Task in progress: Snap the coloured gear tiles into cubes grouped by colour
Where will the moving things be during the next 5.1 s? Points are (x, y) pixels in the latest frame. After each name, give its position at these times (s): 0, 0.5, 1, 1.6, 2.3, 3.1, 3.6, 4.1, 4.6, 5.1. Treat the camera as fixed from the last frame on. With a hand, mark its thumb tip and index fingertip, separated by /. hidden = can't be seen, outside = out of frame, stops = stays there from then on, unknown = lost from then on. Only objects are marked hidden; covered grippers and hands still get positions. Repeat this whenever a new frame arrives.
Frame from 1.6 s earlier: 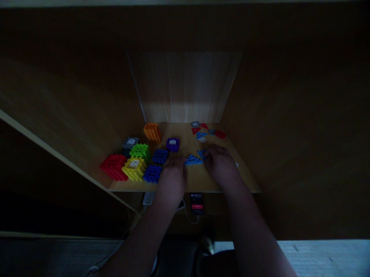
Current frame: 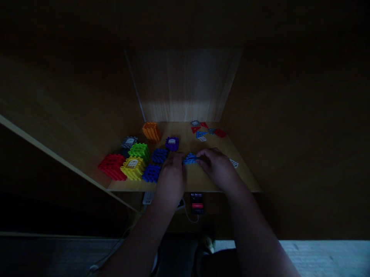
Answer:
right hand: (198, 160)/(196, 158) (199, 163)/(198, 156) (201, 162)/(198, 158) (201, 162)/(199, 162) (207, 161)/(203, 157) (206, 163)/(203, 157) (203, 163)/(200, 161) (203, 163)/(200, 162) (203, 164)/(200, 160) (204, 164)/(201, 158)

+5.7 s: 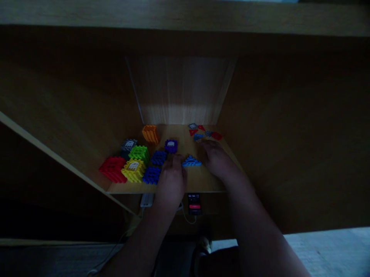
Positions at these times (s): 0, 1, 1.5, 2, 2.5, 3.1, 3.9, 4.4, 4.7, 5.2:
light blue triangle tile: (198, 136) (198, 149) (193, 155) (189, 159) (189, 159) (189, 159) (191, 159) (188, 159) (180, 156) (178, 156)
stack of light blue triangle tiles: (191, 162) (191, 162) (191, 162) (191, 162) (191, 162) (191, 162) (192, 162) (188, 162) (180, 159) (178, 159)
left hand: (179, 168)/(183, 159) (180, 168)/(184, 159) (181, 168)/(184, 158) (181, 167)/(184, 158) (180, 167)/(184, 158) (181, 166)/(184, 158) (180, 166)/(184, 158) (195, 176)/(191, 185) stops
right hand: (205, 155)/(196, 146) (204, 150)/(200, 150) (200, 159)/(197, 158) (196, 163)/(193, 162) (197, 163)/(193, 163) (198, 163)/(193, 163) (196, 167)/(196, 157) (196, 166)/(194, 156) (190, 164)/(186, 153) (211, 141)/(211, 136)

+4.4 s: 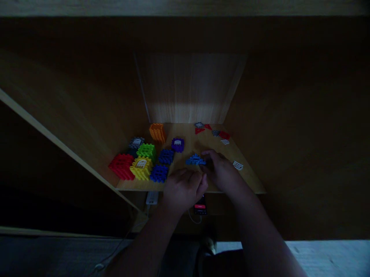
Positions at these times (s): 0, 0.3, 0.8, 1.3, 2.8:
light blue triangle tile: (195, 158) (187, 155) stops
stack of light blue triangle tiles: (195, 161) (187, 158) stops
red square tile: (224, 135) (224, 135) hidden hidden (202, 169)
left hand: (203, 176)/(198, 185) (203, 178)/(198, 188) (202, 177)/(199, 186) (203, 177)/(198, 185) (192, 173)/(197, 173)
right hand: (203, 166)/(201, 155) (197, 163)/(193, 152) (219, 140)/(218, 135) unknown

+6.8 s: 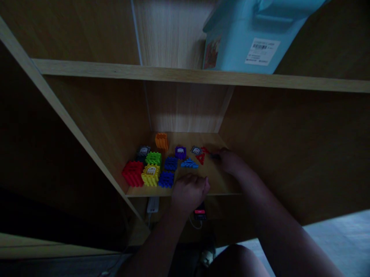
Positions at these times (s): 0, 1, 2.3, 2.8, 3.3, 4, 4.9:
plain grey square tile: (215, 155) (204, 169) (197, 166) (210, 180) (209, 177) (209, 178) (159, 143)
left hand: (206, 180)/(201, 187) (201, 177)/(204, 171) (202, 177)/(191, 164) (208, 183)/(204, 178) (205, 180)/(204, 177) (203, 180)/(205, 179) (213, 193)/(204, 194)
right hand: (213, 159)/(211, 157) (211, 180)/(210, 163) (204, 174)/(206, 161) (214, 180)/(212, 178) (217, 176)/(210, 172) (216, 182)/(211, 174) (162, 151)/(167, 145)

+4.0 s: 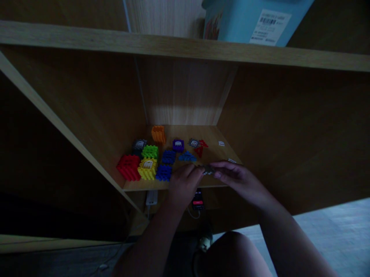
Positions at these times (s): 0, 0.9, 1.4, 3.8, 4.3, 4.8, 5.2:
plain grey square tile: (208, 170) (155, 136) (139, 144) stops
left hand: (201, 173)/(203, 172) (212, 186)/(202, 186) (204, 185)/(200, 190) unknown
right hand: (215, 174)/(209, 167) (159, 143)/(163, 138) (144, 147)/(146, 143) (135, 152)/(135, 131) (135, 135)/(139, 126) (193, 142)/(192, 143) (192, 147)/(191, 145)

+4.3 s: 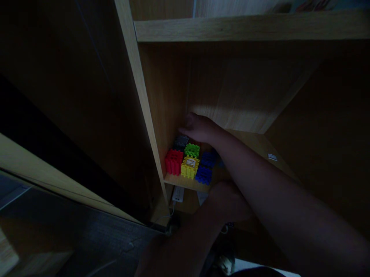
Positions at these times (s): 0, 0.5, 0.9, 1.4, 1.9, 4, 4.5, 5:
grey square tile with sticker: (237, 150) (237, 150) (236, 149) (247, 142) (267, 184) (182, 138) stops
right hand: (181, 130)/(184, 122) (238, 147)/(236, 148) (234, 153)/(232, 150) (242, 143)/(241, 145) (269, 195)/(264, 189) (181, 144)/(182, 136) (182, 144)/(181, 134) (195, 127)/(196, 124)

